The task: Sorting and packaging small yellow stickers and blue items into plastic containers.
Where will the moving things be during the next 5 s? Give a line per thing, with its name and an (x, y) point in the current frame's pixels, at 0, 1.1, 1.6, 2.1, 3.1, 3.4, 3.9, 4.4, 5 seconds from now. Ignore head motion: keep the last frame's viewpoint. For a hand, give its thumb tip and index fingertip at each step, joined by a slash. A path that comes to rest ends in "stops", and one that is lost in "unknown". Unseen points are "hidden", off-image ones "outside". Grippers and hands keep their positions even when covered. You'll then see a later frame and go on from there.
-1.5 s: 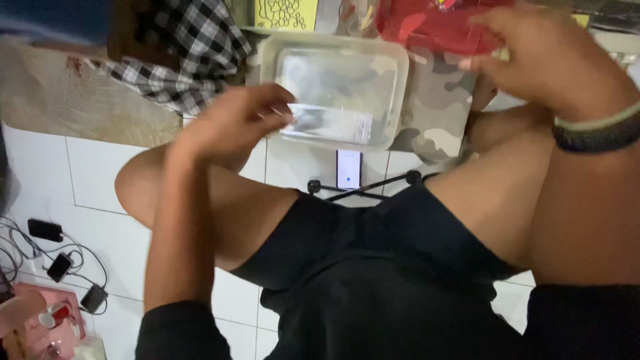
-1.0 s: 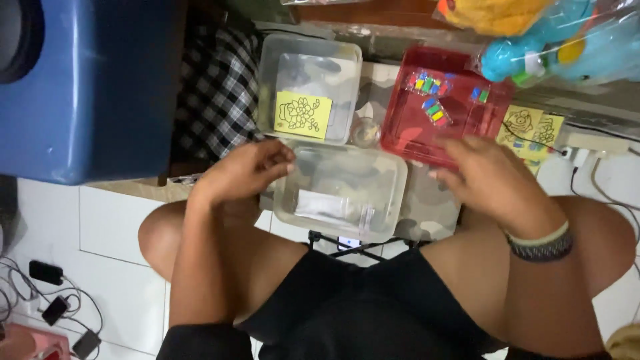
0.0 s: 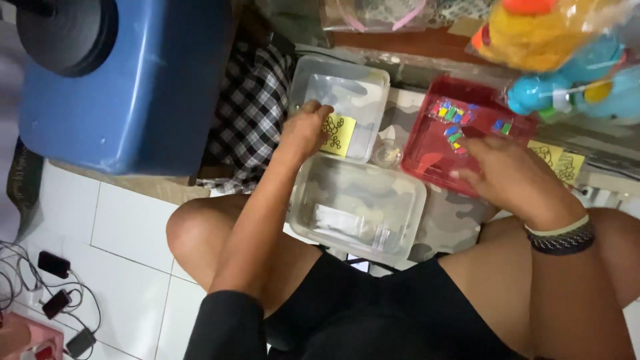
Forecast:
yellow card with flower bouquet drawing: (335, 133) (331, 141) (354, 171) (426, 120) (448, 135) (445, 138) (440, 139) (428, 137) (429, 142)
bunch of clear plastic sleeves: (350, 225) (350, 225) (350, 225) (350, 225) (367, 219) (366, 220) (365, 219) (361, 219) (362, 214)
left hand: (320, 134)/(328, 109) (312, 114)/(325, 107) (356, 147)/(354, 135) (355, 186)/(356, 183) (363, 190)/(366, 187) (362, 185)/(367, 183) (351, 183)/(359, 175) (357, 200)/(361, 191) (358, 201)/(369, 197)
right hand: (465, 175)/(465, 144) (460, 179)/(454, 149) (385, 142)/(388, 140) (467, 98)/(474, 105) (466, 106)/(479, 114) (461, 109)/(473, 117) (458, 109)/(469, 116) (447, 111)/(459, 117) (449, 113)/(454, 116)

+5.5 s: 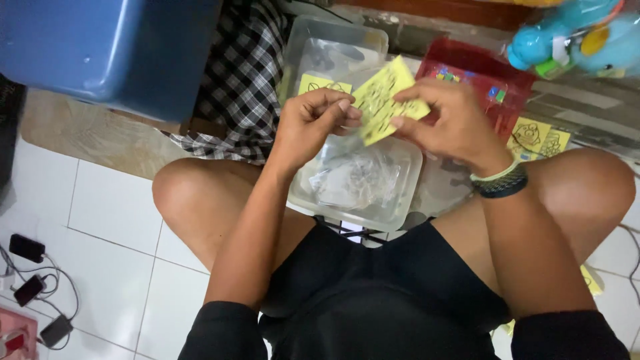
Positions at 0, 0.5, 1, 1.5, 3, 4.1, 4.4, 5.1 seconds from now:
yellow card with flower bouquet drawing: (385, 100) (376, 126) (428, 78) (416, 88) (382, 132) (361, 128) (337, 113) (333, 106)
clear plastic sleeve: (352, 160) (348, 157) (362, 163) (369, 166) (388, 117) (367, 110) (337, 87) (334, 81)
left hand: (344, 104)/(351, 100) (348, 116)/(350, 104) (367, 134)/(366, 127) (374, 136)/(374, 131) (369, 135)/(372, 129) (354, 127)/(349, 126) (335, 113)/(330, 104) (326, 109)/(322, 96)
right hand: (397, 123)/(398, 104) (387, 126)/(382, 121) (463, 83)/(476, 72) (454, 89)/(457, 74) (407, 112)/(405, 107) (451, 77)/(451, 54) (453, 102)/(463, 88) (455, 96)/(453, 86)

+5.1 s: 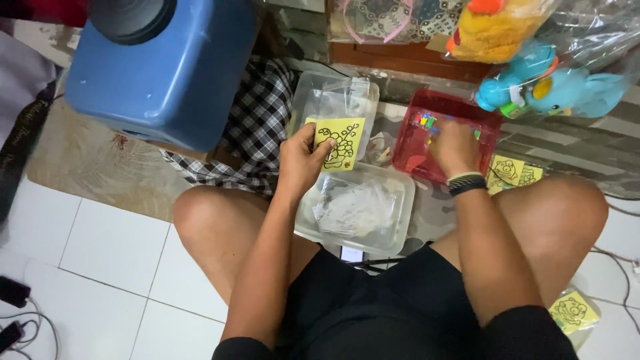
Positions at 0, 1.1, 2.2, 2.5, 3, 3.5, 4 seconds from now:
yellow card with flower bouquet drawing: (337, 143) (377, 169) (374, 169) (375, 162) (377, 162) (364, 179) (366, 172)
clear plastic sleeve: (338, 123) (386, 156) (383, 158) (385, 149) (386, 148) (373, 167) (374, 159)
strip of multicolored packets: (432, 141) (406, 141) (405, 149) (412, 140) (399, 145) (382, 170) (378, 165)
left hand: (331, 144)/(327, 135) (368, 170)/(367, 159) (367, 170)/(367, 158) (366, 164)/(366, 151) (373, 162)/(375, 151) (357, 175)/(355, 164) (360, 168)/(359, 159)
right hand: (434, 139)/(432, 132) (411, 143)/(408, 132) (404, 149)/(403, 140) (411, 138)/(411, 127) (403, 143)/(400, 135) (394, 159)/(389, 153) (394, 156)/(396, 152)

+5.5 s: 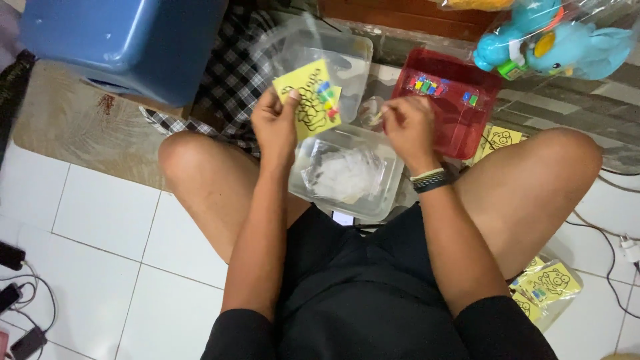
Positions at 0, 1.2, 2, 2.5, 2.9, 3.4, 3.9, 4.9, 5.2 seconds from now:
yellow card with flower bouquet drawing: (309, 100) (352, 136) (346, 136) (337, 130) (335, 131) (338, 133) (351, 142) (364, 151) (365, 151)
clear plastic sleeve: (299, 80) (348, 122) (344, 116) (333, 111) (330, 111) (335, 113) (352, 131) (367, 137) (369, 137)
strip of multicolored packets: (327, 100) (371, 139) (362, 141) (354, 133) (352, 134) (354, 137) (363, 148) (372, 159) (373, 160)
thin wooden toothpick: hidden hidden hidden hidden hidden (375, 116) (403, 93) (395, 112) (375, 127)
left hand: (294, 93)/(289, 84) (341, 126)/(338, 130) (334, 128)/(334, 121) (324, 123)/(324, 115) (322, 123)/(320, 115) (324, 127)/(323, 117) (338, 134)/(339, 126) (354, 143)/(359, 135) (354, 145)/(360, 136)
right hand: (383, 108)/(382, 108) (375, 118)/(376, 116) (374, 113)/(381, 114) (377, 131)/(371, 127) (372, 128)/(369, 128) (375, 119)/(375, 119) (417, 86)/(418, 87) (404, 100)/(406, 103) (377, 130)/(380, 129)

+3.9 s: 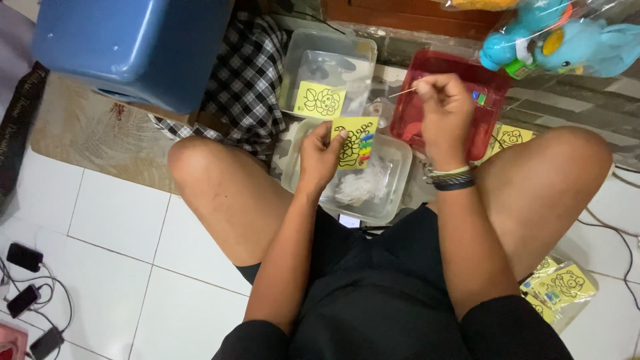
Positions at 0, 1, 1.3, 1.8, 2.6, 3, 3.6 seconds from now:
yellow card with flower bouquet drawing: (353, 142) (366, 151) (368, 151) (361, 144) (364, 150) (365, 148) (352, 143)
clear plastic sleeve: (354, 131) (369, 137) (371, 137) (364, 129) (367, 132) (368, 129) (352, 139)
strip of multicolored packets: (365, 148) (374, 159) (375, 160) (373, 152) (375, 158) (375, 158) (362, 151)
thin wooden toothpick: (404, 92) (397, 112) (377, 127) hidden hidden hidden hidden
left hand: (340, 134)/(342, 127) (356, 143)/(361, 135) (356, 145)/(362, 136) (348, 136)/(351, 131) (368, 148)/(356, 117) (355, 134)/(334, 96) (347, 131)/(346, 113)
right hand: (418, 85)/(419, 86) (405, 99)/(407, 102) (379, 130)/(382, 129) (389, 109)/(401, 82) (371, 110)/(373, 116) (385, 105)/(383, 116) (367, 125)/(368, 110)

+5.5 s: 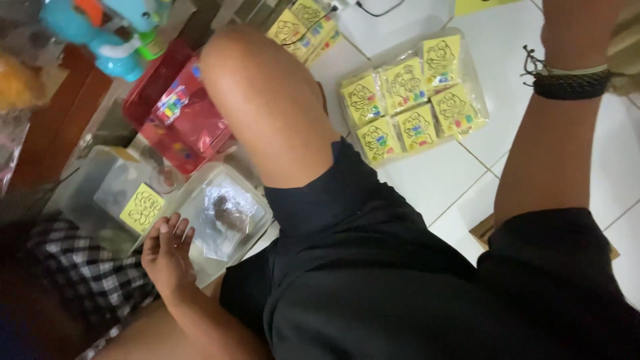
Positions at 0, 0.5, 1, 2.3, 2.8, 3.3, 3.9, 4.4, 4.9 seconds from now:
yellow card with flower bouquet drawing: hidden (488, 30) (459, 64) (405, 82) stops
clear plastic sleeve: hidden (487, 33) (459, 61) (405, 79) stops
strip of multicolored packets: hidden (495, 44) (460, 67) (410, 84) stops
clear plastic sleeve: hidden hidden hidden (220, 212) (213, 211) (198, 204) (190, 192) (207, 188) (188, 212)
bunch of clear plastic sleeves: hidden hidden hidden (234, 223) (222, 220) (224, 227) (224, 217) (232, 209) (184, 247)
left hand: (163, 228)/(165, 221) (166, 233)/(168, 226) (172, 238)/(174, 231) (224, 211)/(214, 203) (201, 228)/(196, 217) (201, 223)/(194, 220) (205, 222)/(194, 214) (225, 228)/(217, 219) (186, 232)/(130, 221)

